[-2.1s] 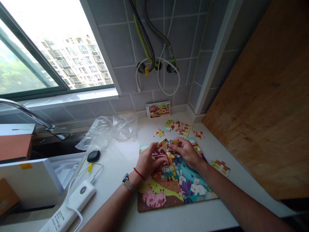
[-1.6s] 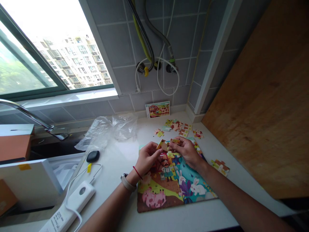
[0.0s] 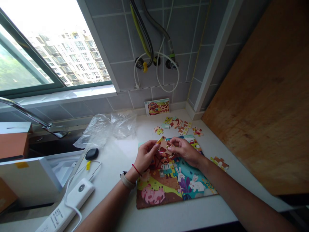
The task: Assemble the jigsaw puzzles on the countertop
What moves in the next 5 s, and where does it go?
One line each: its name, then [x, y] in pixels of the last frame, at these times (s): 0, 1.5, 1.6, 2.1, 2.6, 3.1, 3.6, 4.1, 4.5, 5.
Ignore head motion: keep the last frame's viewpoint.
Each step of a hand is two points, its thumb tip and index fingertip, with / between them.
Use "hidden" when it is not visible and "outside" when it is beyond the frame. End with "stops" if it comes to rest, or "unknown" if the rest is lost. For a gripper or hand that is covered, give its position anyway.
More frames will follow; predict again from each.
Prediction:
peach cow puzzle piece with yellow edge: [163, 144] hidden [178, 162] [180, 164] [182, 162] [175, 158] [168, 148] [177, 155] [181, 159] [177, 157]
yellow-green puzzle piece: [171, 145] [172, 152] stops
left hand: [161, 144]/[161, 145] [171, 163]/[171, 162] [172, 164]/[171, 163] [172, 163]/[171, 162] [164, 154]/[168, 154] [168, 158]/[170, 157] [168, 150]/[164, 152] [166, 156]/[167, 156] [167, 156]/[169, 157] [173, 163]/[172, 162]
right hand: [166, 148]/[171, 146] [178, 156]/[180, 153] [176, 159]/[179, 155] [179, 158]/[178, 153] [185, 171]/[181, 159] [178, 159]/[175, 160] [173, 151]/[175, 147] [175, 151]/[175, 149] [176, 154]/[174, 153] [173, 152]/[170, 147]

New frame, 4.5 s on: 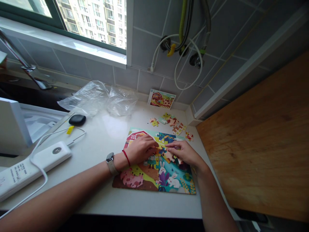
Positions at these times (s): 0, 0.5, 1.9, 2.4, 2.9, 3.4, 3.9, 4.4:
peach cow puzzle piece with yellow edge: [168, 155] [166, 152] [166, 161] [168, 162] [171, 164] [176, 170] stops
cow face puzzle piece: [189, 136] [189, 136] [189, 136] [190, 136] [189, 137] [191, 137] [170, 151] [164, 153]
left hand: [157, 148]/[158, 150] [160, 156]/[158, 155] [160, 155]/[161, 158] [158, 160]/[163, 152] [160, 177]/[167, 165] [162, 186]/[172, 178] [157, 148]/[159, 148] [158, 158]/[162, 156]
right hand: [165, 149]/[164, 148] [163, 147]/[161, 141] [170, 160]/[163, 157] [188, 133]/[188, 137] [189, 141]/[191, 143] [189, 139]/[190, 132] [170, 154]/[169, 145] [163, 159]/[162, 149]

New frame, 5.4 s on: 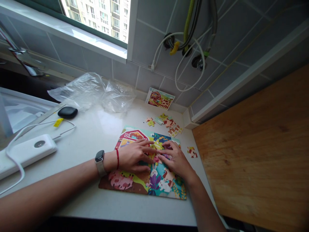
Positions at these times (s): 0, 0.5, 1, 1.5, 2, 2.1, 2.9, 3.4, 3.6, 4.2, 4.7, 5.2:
brown-spotted cow body puzzle piece: [170, 124] [170, 124] [171, 129] [172, 134] [156, 141] [152, 142] [156, 150] [155, 150] [155, 149] [166, 158] stops
cow and grass puzzle piece: hidden [175, 129] [175, 132] [175, 135] [167, 138] [172, 137] [177, 142] [176, 145] hidden hidden hidden hidden
left hand: [149, 171]/[154, 166] [149, 169]/[153, 166] [149, 170]/[155, 165] [154, 164]/[156, 160] [153, 145]/[151, 140] [153, 142]/[148, 140] [154, 145]/[154, 143] [151, 146]/[155, 138] [152, 148]/[155, 136] [154, 156]/[158, 153] [152, 174]/[161, 161] [152, 179]/[163, 160]
right hand: [159, 156]/[156, 152] [168, 138]/[167, 134] unknown

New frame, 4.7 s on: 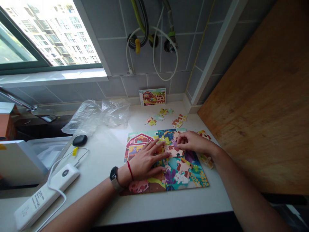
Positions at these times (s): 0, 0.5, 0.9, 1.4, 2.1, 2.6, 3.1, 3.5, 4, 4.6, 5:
peach cow puzzle piece with yellow edge: [183, 166] [183, 166] [183, 166] [183, 166] [183, 166] [183, 166] [185, 165] [192, 170] [175, 162] [170, 165] [170, 166]
left hand: [165, 170]/[170, 155] [167, 175]/[172, 154] [166, 174]/[172, 154] [166, 174]/[172, 153] [167, 174]/[172, 154] [173, 165]/[178, 154] [173, 165]/[177, 153] [172, 162]/[177, 153] [155, 139]/[161, 138] [165, 167]/[167, 158] [165, 167]/[167, 159]
right hand: [175, 148]/[178, 147] [176, 148]/[180, 147] [175, 148]/[180, 145] [173, 151]/[179, 145] [180, 129]/[186, 134] [181, 141]/[175, 134] [183, 171]/[185, 159] [192, 174]/[193, 165] [177, 166]/[175, 165] [177, 172]/[183, 176] [180, 163]/[181, 165]

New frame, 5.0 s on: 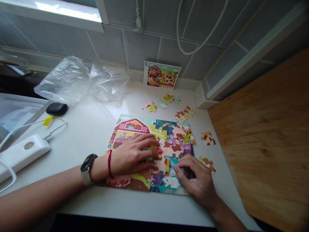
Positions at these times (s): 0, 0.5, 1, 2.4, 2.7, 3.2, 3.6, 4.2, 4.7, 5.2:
peach cow puzzle piece with yellow edge: [162, 166] [161, 167] [175, 164] [173, 166] [174, 165] [174, 164] [174, 164] [174, 164] [175, 164] [182, 167]
right hand: [175, 167]/[176, 169] [166, 177]/[164, 167] [182, 174]/[175, 163] [178, 174]/[178, 162] [181, 173]/[182, 165] [182, 173]/[183, 163] [182, 172]/[181, 161] [184, 173]/[180, 162] [184, 174]/[178, 168] [194, 182]/[184, 177]

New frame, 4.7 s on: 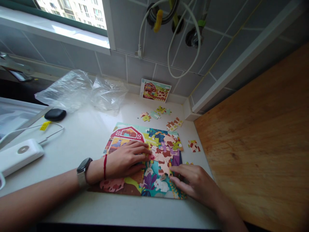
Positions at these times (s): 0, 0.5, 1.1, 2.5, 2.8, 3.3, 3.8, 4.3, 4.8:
peach cow puzzle piece with yellow edge: [165, 168] [171, 171] [175, 170] stops
cow and grass puzzle piece: [172, 142] [172, 142] [172, 142] [172, 142] [172, 142] [172, 142] [173, 142] [174, 142] [171, 154]
left hand: [146, 166]/[153, 161] [145, 166]/[152, 161] [145, 166]/[152, 161] [146, 166]/[152, 161] [146, 166]/[153, 161] [147, 164]/[154, 162] [164, 146]/[172, 137] [166, 144]/[177, 136] [168, 153]/[180, 150]
right hand: [173, 177]/[168, 172] [181, 184]/[173, 180] [178, 177]/[176, 167] [185, 177]/[178, 164] [188, 164]/[184, 154] [186, 151]/[183, 145] [184, 152]/[178, 149] [189, 149]/[185, 144] [177, 164]/[174, 143]

